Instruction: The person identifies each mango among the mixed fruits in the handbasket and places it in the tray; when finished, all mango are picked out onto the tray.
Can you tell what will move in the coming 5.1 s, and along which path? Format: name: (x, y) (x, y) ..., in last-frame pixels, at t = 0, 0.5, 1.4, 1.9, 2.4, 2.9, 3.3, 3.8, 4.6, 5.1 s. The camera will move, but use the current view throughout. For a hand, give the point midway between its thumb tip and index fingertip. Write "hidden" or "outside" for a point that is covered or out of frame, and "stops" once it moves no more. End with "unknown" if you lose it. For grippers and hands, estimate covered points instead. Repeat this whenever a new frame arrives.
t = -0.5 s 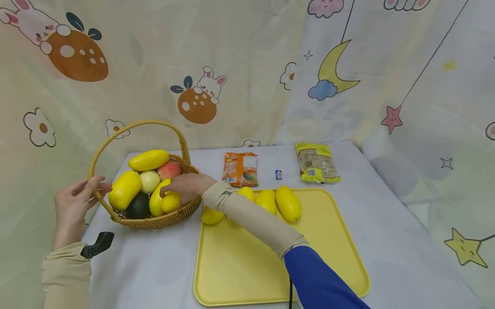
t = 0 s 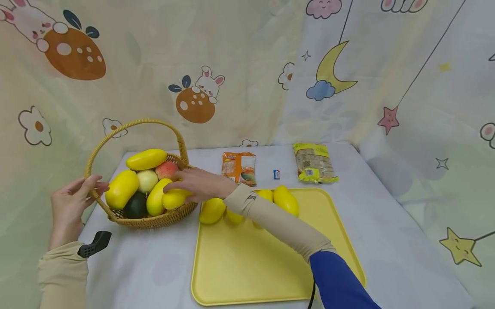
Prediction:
yellow mango: (176, 197) (195, 218) (209, 253) (207, 257) (211, 259) (218, 257) stops
right hand: (175, 200) (194, 224) (210, 256) (208, 260) (209, 263) (207, 259) (198, 243) (173, 213) (164, 198) (159, 199)

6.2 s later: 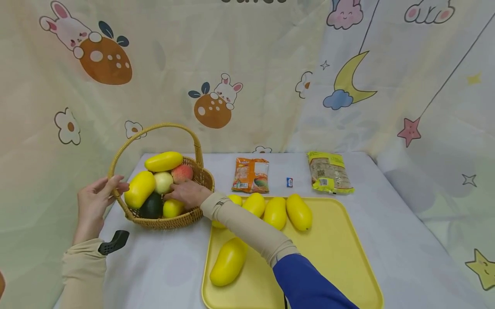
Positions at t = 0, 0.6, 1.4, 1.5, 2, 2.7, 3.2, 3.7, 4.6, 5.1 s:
yellow mango: (175, 204) (178, 192) (204, 202) (210, 204) (238, 220) (257, 247) (257, 254) (257, 257) stops
right hand: (172, 204) (176, 192) (204, 203) (210, 206) (236, 221) (256, 248) (256, 255) (255, 257) (251, 256) (224, 231)

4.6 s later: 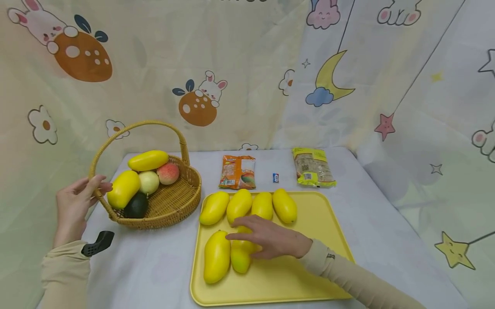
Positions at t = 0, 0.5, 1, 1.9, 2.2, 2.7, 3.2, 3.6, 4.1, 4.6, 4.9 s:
right hand: (239, 249) (212, 227) (183, 204) (160, 165) (150, 161) (147, 160) (144, 164) (145, 162) (149, 158) (151, 162) (155, 168)

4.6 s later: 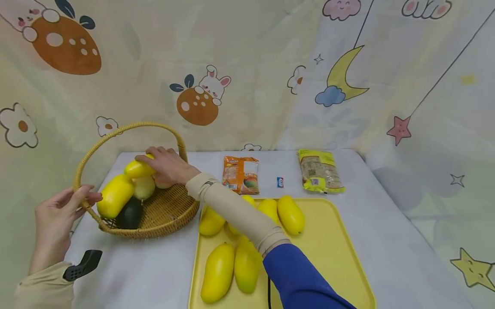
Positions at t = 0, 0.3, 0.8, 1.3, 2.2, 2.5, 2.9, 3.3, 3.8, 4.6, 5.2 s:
yellow mango: (143, 167) (152, 171) (176, 188) (204, 203) (255, 235) (263, 242) (270, 253) (274, 258) (273, 266) (284, 270) (284, 270)
right hand: (146, 167) (150, 174) (180, 185) (207, 201) (258, 234) (269, 241) (275, 250) (278, 256) (276, 263) (272, 272) (236, 237)

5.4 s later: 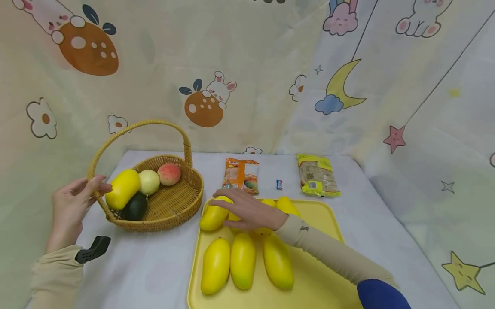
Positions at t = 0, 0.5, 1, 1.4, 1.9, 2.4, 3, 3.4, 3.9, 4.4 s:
yellow mango: (123, 189) (123, 189) (123, 189) (123, 189) (123, 189) (122, 191) (129, 186) (139, 185) (161, 189) (203, 195)
right hand: (216, 215) (172, 192) (145, 182) (127, 186) (122, 190) (119, 192) (127, 188) (136, 186) (161, 190) (201, 198)

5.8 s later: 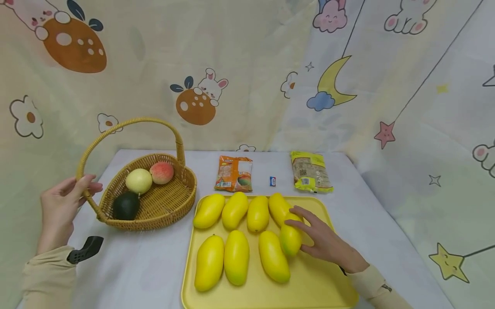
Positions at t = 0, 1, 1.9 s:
yellow mango: (292, 235) (294, 249) (292, 249)
right hand: (294, 237) (296, 252) (301, 246)

